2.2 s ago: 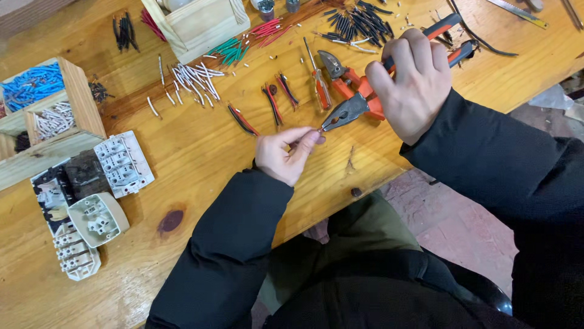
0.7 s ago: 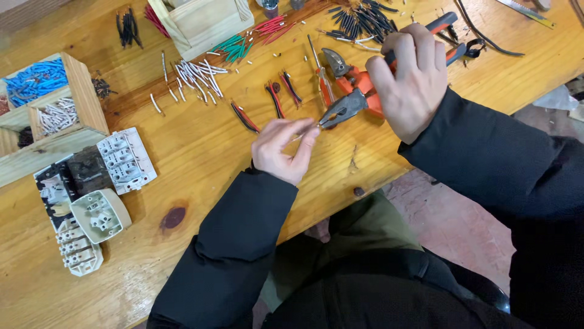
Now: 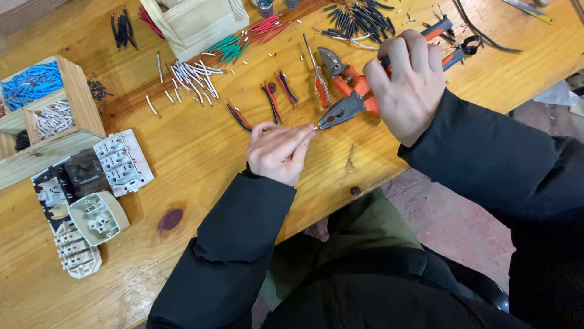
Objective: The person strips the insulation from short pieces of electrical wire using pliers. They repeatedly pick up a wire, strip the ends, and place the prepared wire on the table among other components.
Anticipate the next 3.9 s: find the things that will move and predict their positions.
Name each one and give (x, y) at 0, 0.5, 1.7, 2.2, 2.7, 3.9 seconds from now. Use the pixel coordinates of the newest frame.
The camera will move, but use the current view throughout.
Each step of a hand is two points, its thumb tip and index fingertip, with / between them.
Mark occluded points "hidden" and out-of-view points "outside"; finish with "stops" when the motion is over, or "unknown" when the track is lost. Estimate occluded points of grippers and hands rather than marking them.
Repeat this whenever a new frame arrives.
orange and grey combination pliers: (379, 88) (444, 58) (352, 107) (423, 61) (406, 60) (399, 55)
short white wire: (310, 129) (300, 119) (307, 125) (298, 121) (295, 114) (269, 109)
left hand: (309, 130)/(312, 131) (299, 122)/(302, 120) (311, 127)/(312, 121) (295, 118)/(302, 114) (291, 117)/(288, 108) (267, 107)/(261, 102)
right hand: (381, 60)/(382, 73) (425, 70)/(449, 63) (346, 97)/(331, 77) (418, 69)/(431, 42) (388, 75)/(414, 45) (287, 115)/(285, 118)

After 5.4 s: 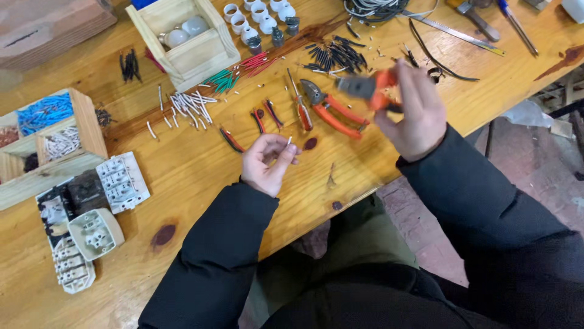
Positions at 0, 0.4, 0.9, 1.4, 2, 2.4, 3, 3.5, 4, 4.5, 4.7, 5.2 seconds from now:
orange and grey combination pliers: (388, 90) (361, 127) (349, 134) (338, 144) (334, 138) (335, 134) (332, 135) stops
short white wire: (288, 143) (291, 145) (304, 155) (305, 158) (303, 158) stops
left hand: (293, 148)/(287, 146) (298, 150)/(294, 148) (309, 160)/(304, 152) (309, 160)/(306, 151) (304, 160)/(303, 155) (302, 160)/(301, 156) stops
right hand: (381, 102)/(403, 62) (360, 119)/(343, 104) (342, 125)/(325, 107) (340, 126)/(316, 124) (329, 120)/(314, 117) (325, 121)/(320, 116) (319, 123)/(317, 115) (316, 123)/(317, 116) (314, 121)/(319, 119) (315, 121)/(320, 118) (314, 123)/(320, 119) (321, 123)/(322, 120)

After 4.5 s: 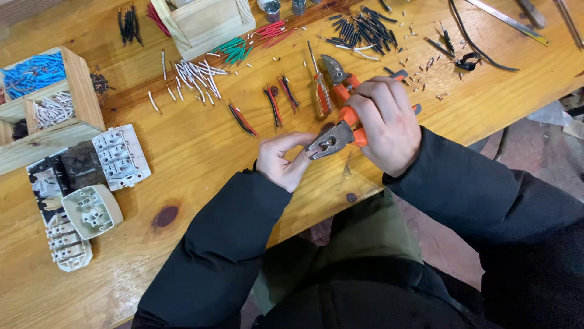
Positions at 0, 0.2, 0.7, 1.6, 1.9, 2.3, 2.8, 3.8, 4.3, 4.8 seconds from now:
orange and grey combination pliers: (360, 123) (360, 124) (361, 126) (354, 134) (352, 118) (348, 129) (438, 67) (416, 66) (411, 68) (411, 68)
orange pruning shears: (347, 86) (347, 86) (347, 86) (347, 86) (347, 86) (347, 86) (347, 86) (347, 86) (347, 86) (363, 53)
short white wire: (321, 145) (322, 146) (321, 149) hidden hidden hidden (322, 142) (306, 126) (302, 124) (299, 121)
left hand: (320, 145)/(320, 141) (321, 144)/(320, 141) (318, 147)/(320, 143) (340, 182)/(345, 199) (320, 153)/(319, 145) (331, 170)/(338, 171) (323, 146)/(326, 142) (307, 130)/(312, 129) (305, 128)/(310, 123) (304, 126)/(308, 121)
right hand: (342, 104)/(348, 102) (342, 106)/(349, 102) (350, 107)/(350, 103) (312, 132)/(328, 131) (336, 100)/(341, 100) (322, 122)/(324, 117) (411, 65)/(410, 77) (400, 79)/(424, 44) (358, 99)/(371, 84) (366, 67)/(364, 59)

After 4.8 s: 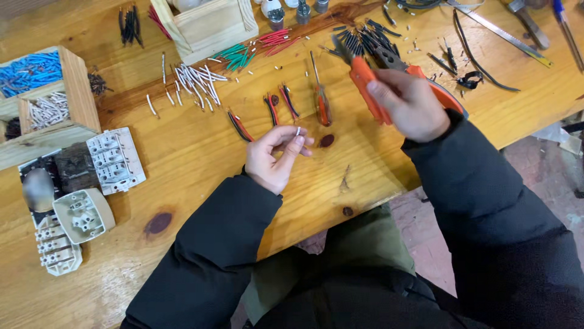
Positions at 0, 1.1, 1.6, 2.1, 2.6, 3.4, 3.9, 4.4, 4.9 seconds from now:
orange pruning shears: (365, 80) (224, 119) (226, 126) (233, 137) (208, 140) (212, 128) (229, 128) (233, 119) (230, 114)
short white wire: (297, 133) (247, 126) (254, 121) (259, 124) (280, 154) (279, 152) (265, 145) (270, 146) (279, 168)
left hand: (302, 139)/(307, 133) (255, 123)/(249, 117) (257, 125)/(252, 119) (258, 128)/(258, 125) (282, 162)/(285, 155) (281, 159)/(288, 154) (279, 144)/(268, 128) (272, 147)/(277, 151) (288, 164)/(296, 169)
right hand: (368, 82)/(365, 73) (301, 137)/(276, 108) (296, 140)/(279, 116) (297, 142)/(283, 120) (300, 141)/(288, 133) (299, 137)/(289, 132) (296, 131)/(287, 121) (293, 132)/(283, 123) (300, 136)/(290, 134)

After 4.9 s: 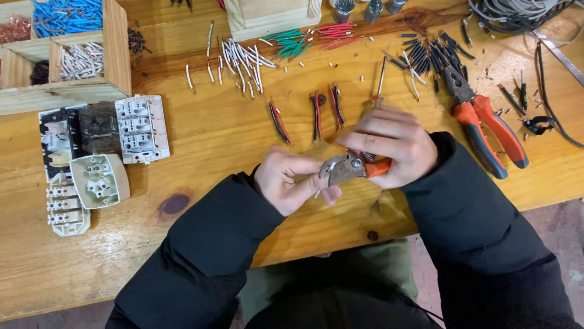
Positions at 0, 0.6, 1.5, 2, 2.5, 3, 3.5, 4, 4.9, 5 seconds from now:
orange pruning shears: (372, 164) (373, 169) (370, 162) (367, 159) (367, 158) (372, 161) (365, 153) (370, 160) (372, 167) (372, 167)
short white wire: (324, 181) (324, 188) (327, 166) (324, 158) (323, 158) (323, 177) (315, 151) (325, 175) (327, 188) (326, 187)
left hand: (335, 180)/(341, 187) (333, 189)/(342, 196) (332, 169)/(333, 166) (326, 160)/(328, 162) (325, 159)/(327, 160) (327, 166)/(337, 170) (319, 154)/(323, 155) (333, 167)/(338, 181) (337, 188)/(339, 204) (336, 188)/(341, 203)
right hand: (351, 150)/(341, 145) (352, 155)/(341, 152) (351, 152)/(343, 144) (351, 145)/(339, 136) (349, 145)/(338, 137) (353, 149)/(342, 142) (349, 140)/(341, 129) (353, 149)/(339, 143) (346, 166)/(335, 153) (346, 171)/(332, 152)

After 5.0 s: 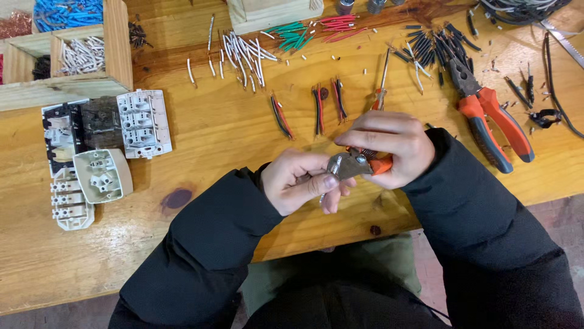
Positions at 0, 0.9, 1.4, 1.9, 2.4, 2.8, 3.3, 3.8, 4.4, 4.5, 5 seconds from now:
orange and grey combination pliers: (481, 106) (481, 106) (481, 106) (481, 106) (481, 106) (481, 106) (481, 106) (482, 109) (468, 162) (465, 163) (439, 151)
orange pruning shears: (375, 160) (429, 105) (436, 101) (427, 101) (427, 98) (407, 118) (402, 125) stops
short white wire: (328, 181) (329, 161) (331, 141) (341, 148) (330, 137) (339, 147) (350, 162) (353, 167) (359, 170) stops
left hand: (339, 181)/(344, 197) (335, 160)/(348, 166) (337, 142)/(346, 152) (342, 149)/(347, 154) (336, 144)/(334, 130) (345, 153)/(340, 148) (351, 167)/(351, 164) (356, 171)/(355, 168) (354, 172)/(361, 171) stops
right hand: (349, 165)/(335, 145) (408, 110)/(398, 91) (419, 98)/(408, 89) (411, 94)/(397, 88) (423, 108)/(413, 90) (387, 133)/(414, 107) (440, 129)/(455, 121) (463, 119)/(501, 101) (464, 148)/(457, 134) (466, 148)/(451, 133) (448, 129)/(428, 121)

